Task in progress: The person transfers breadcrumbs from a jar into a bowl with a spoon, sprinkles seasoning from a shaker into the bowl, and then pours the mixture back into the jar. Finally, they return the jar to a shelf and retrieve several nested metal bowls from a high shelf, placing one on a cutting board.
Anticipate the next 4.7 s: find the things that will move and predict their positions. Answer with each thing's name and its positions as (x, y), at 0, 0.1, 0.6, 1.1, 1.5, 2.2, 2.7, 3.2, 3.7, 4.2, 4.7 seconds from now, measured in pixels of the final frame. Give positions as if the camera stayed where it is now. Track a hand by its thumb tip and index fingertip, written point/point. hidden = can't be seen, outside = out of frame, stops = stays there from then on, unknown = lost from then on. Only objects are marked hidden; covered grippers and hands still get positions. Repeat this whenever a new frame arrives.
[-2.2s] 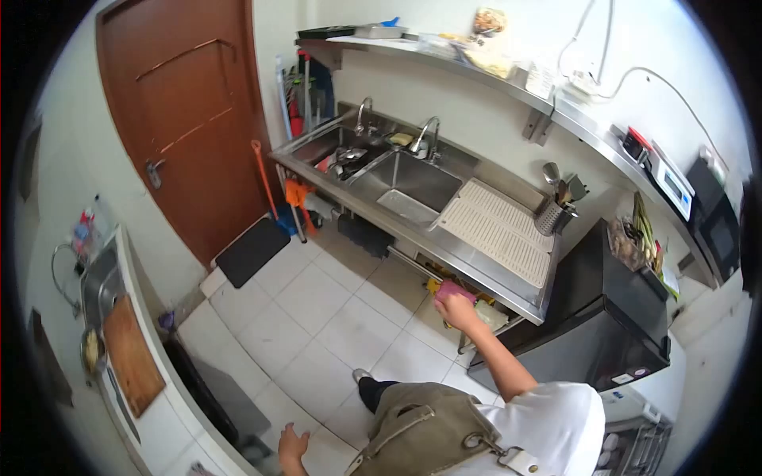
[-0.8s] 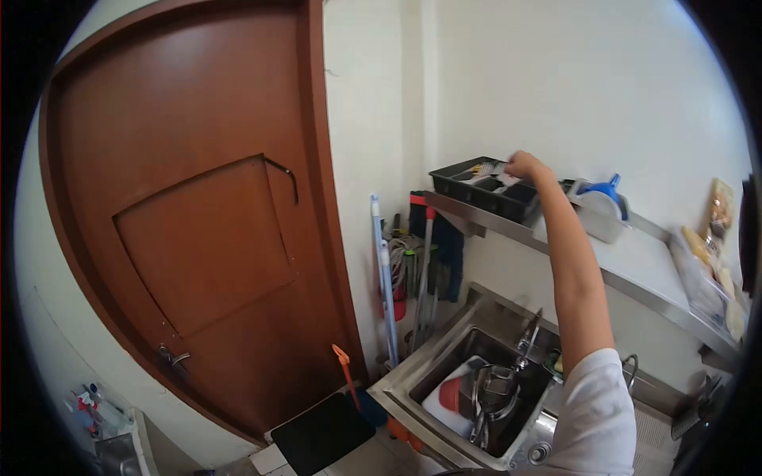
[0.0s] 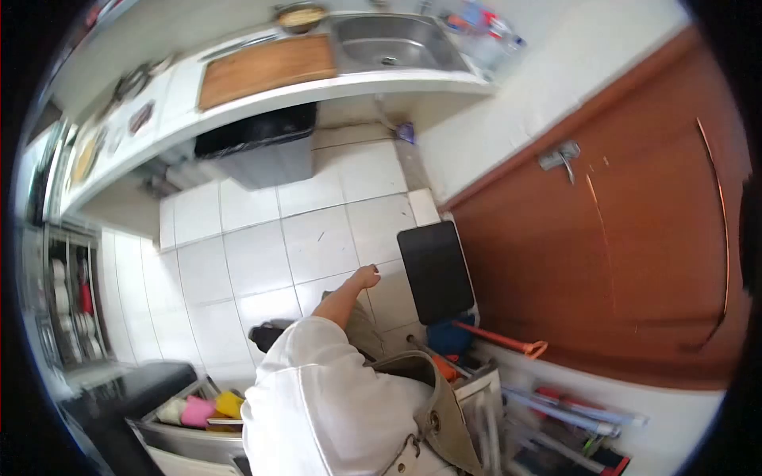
metal spoon: hidden hidden hidden (172, 324) (100, 224) (134, 160) (141, 120) (94, 178) (102, 175) (95, 132) (107, 139)
clear glass jar: hidden hidden (109, 142) (109, 142) (109, 142) (109, 142) (97, 139) (62, 167) (76, 157) stops
wide white bowl of breadcrumbs: (86, 158) (86, 158) (86, 158) (86, 158) (86, 158) (86, 158) (86, 158) (88, 162) (103, 151) stops
small mauve cloth: (141, 117) (141, 117) (141, 117) (141, 117) (141, 117) (141, 117) (152, 87) (142, 92) stops

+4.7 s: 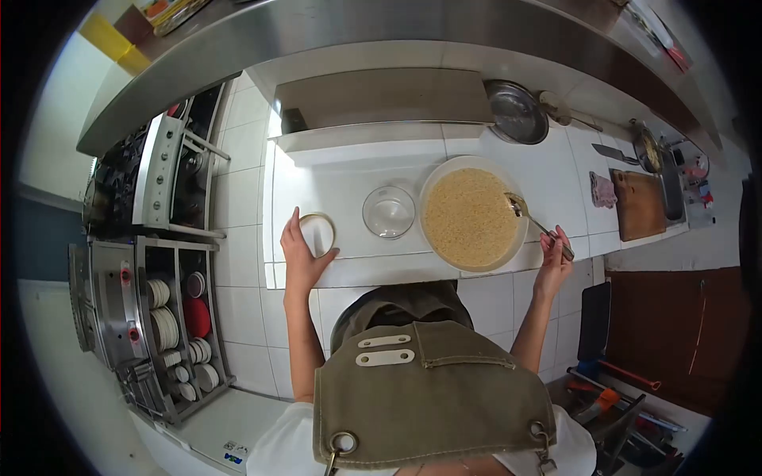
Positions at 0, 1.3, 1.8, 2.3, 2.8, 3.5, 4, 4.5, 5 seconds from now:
metal spoon: (536, 223) (510, 233) (504, 232) (535, 226) (489, 226) (501, 248) (508, 242) (515, 226) (527, 220)
clear glass jar: (388, 212) (388, 212) (395, 212) (445, 205) (460, 202) (417, 190) (427, 202) (449, 204) (442, 203)
gold jar lid: (314, 236) (330, 235) stops
left hand: (335, 251)/(298, 208) (354, 249)/(317, 218) (408, 236)/(371, 192) (442, 230)/(450, 179) (454, 230)/(461, 177) (422, 215)/(406, 164) (427, 228)/(419, 179) (443, 231)/(445, 178) (439, 232)/(437, 177)
right hand: (561, 240)/(557, 227) (531, 237)/(524, 232) (535, 241)/(527, 235) (568, 235)/(560, 229) (511, 247)/(506, 240) (524, 257)/(518, 254) (538, 253)/(533, 248) (552, 237)/(546, 232) (545, 248)/(541, 241)

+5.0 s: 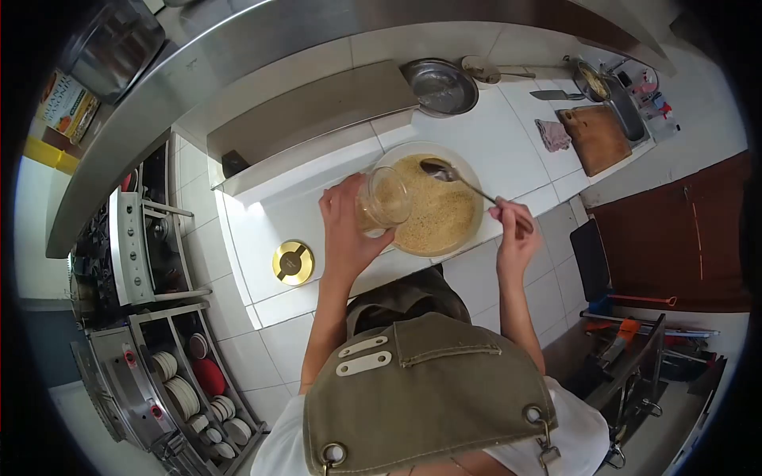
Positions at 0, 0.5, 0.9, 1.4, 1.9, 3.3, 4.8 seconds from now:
metal spoon: (475, 189) (449, 198) (454, 206) (479, 192) (444, 203) (487, 187) (451, 220)
clear glass jar: (382, 200) (366, 205) (370, 204) (391, 199) (397, 199) (384, 213) (372, 214)
left hand: (388, 229)/(367, 178) (375, 231)/(348, 183) (376, 232)/(352, 184) (387, 226)/(371, 176) (400, 227)/(381, 175) (395, 236)/(365, 196) (391, 234)/(353, 195)
right hand: (502, 211)/(496, 205) (471, 195)/(464, 193) (488, 204)/(480, 201) (517, 192)/(509, 188) (484, 216)/(474, 211) (526, 185)/(514, 186) (487, 210)/(474, 213)

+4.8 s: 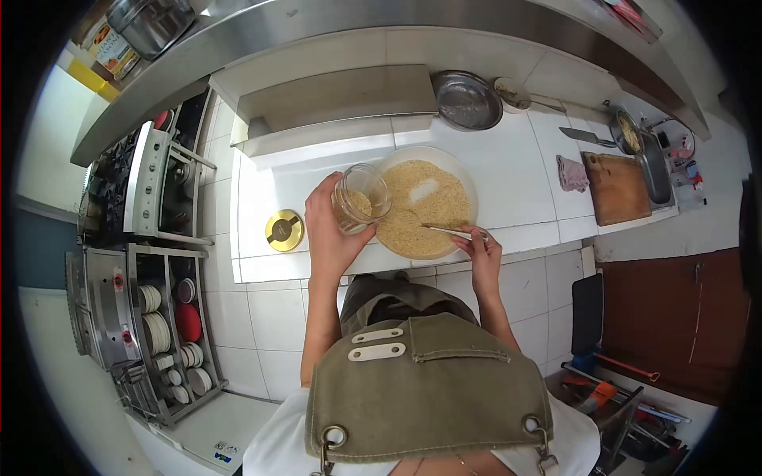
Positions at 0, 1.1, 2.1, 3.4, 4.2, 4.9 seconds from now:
metal spoon: (439, 228) (440, 204) (443, 239) (467, 187) (438, 214) (472, 204)
clear glass jar: (358, 200) (385, 194) (367, 199) (365, 190) (344, 204) (383, 197)
left hand: (370, 223)/(341, 177) (388, 222)/(369, 172) (374, 224)/(348, 176) (374, 217)/(346, 167) (356, 228)/(323, 183) (374, 223)/(363, 172)
right hand: (477, 228)/(464, 228) (489, 226)/(475, 221) (482, 242)/(470, 241) (513, 209)/(501, 200) (472, 208)/(461, 208) (518, 203)/(504, 203)

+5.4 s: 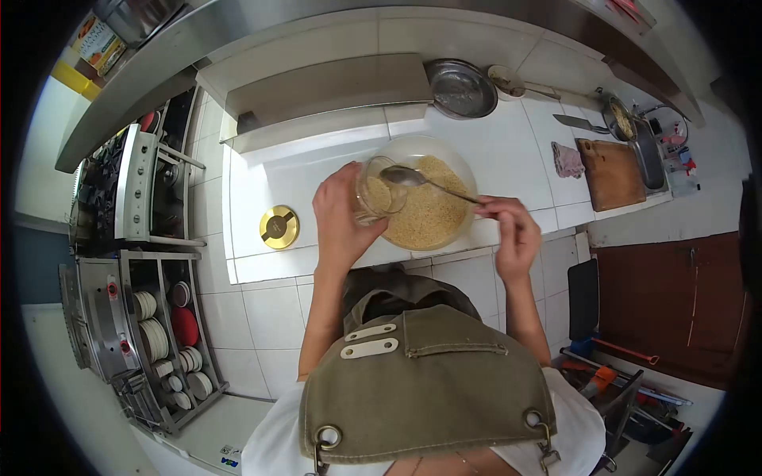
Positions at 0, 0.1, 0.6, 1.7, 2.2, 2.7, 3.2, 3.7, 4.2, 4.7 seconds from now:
metal spoon: (445, 189) (476, 180) (481, 212) (473, 196) (427, 203) (470, 172) (438, 219) (468, 198) (449, 196) (486, 177)
clear glass jar: (377, 190) (365, 191) (352, 196) (375, 193) (386, 191) (350, 201) (349, 202) (368, 194) (393, 191) (345, 191)
left hand: (380, 219)/(359, 167) (373, 219)/(347, 168) (364, 222)/(329, 176) (377, 220)/(362, 170) (390, 220)/(367, 168) (363, 225)/(330, 180) (363, 227)/(329, 181) (373, 221)/(352, 170) (394, 222)/(375, 167) (360, 217)/(321, 172)
right hand: (503, 210)/(488, 205) (524, 205)/(511, 198) (520, 224)/(510, 221) (516, 200)/(505, 199) (482, 223)/(468, 220) (506, 184)/(495, 180) (479, 214)/(468, 215) (511, 200)/(500, 200) (503, 198)/(487, 198) (519, 193)/(509, 187)

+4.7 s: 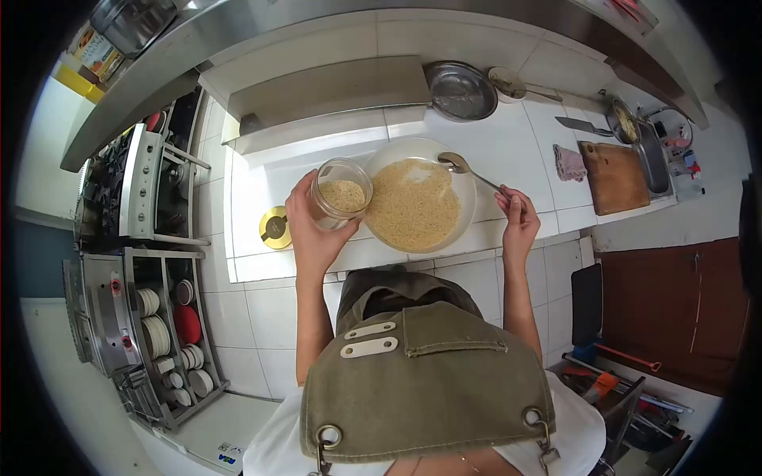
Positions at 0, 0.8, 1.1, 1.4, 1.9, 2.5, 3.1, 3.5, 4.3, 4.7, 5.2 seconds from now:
metal spoon: (482, 180) (436, 227) (458, 206) (472, 198) (445, 196) (478, 206) (438, 223) (467, 202) (471, 167) (427, 174) (439, 215)
clear glass jar: (339, 193) (340, 198) (351, 193) (363, 194) (390, 189) (367, 194) (344, 200) (357, 195) (357, 184) (338, 193) (338, 198)
left hand: (354, 219)/(315, 174) (355, 222)/(317, 176) (363, 219)/(334, 172) (371, 219)/(348, 172) (394, 218)/(371, 166) unknown
right hand: (516, 196)/(506, 190) (478, 228)/(466, 229) (501, 210)/(489, 211) (517, 203)/(505, 203) (497, 199)/(482, 200) (517, 220)/(507, 217) (479, 225)/(468, 225) (510, 209)/(498, 207) (515, 185)/(502, 179) (470, 172)/(459, 172) (478, 207)/(467, 207)

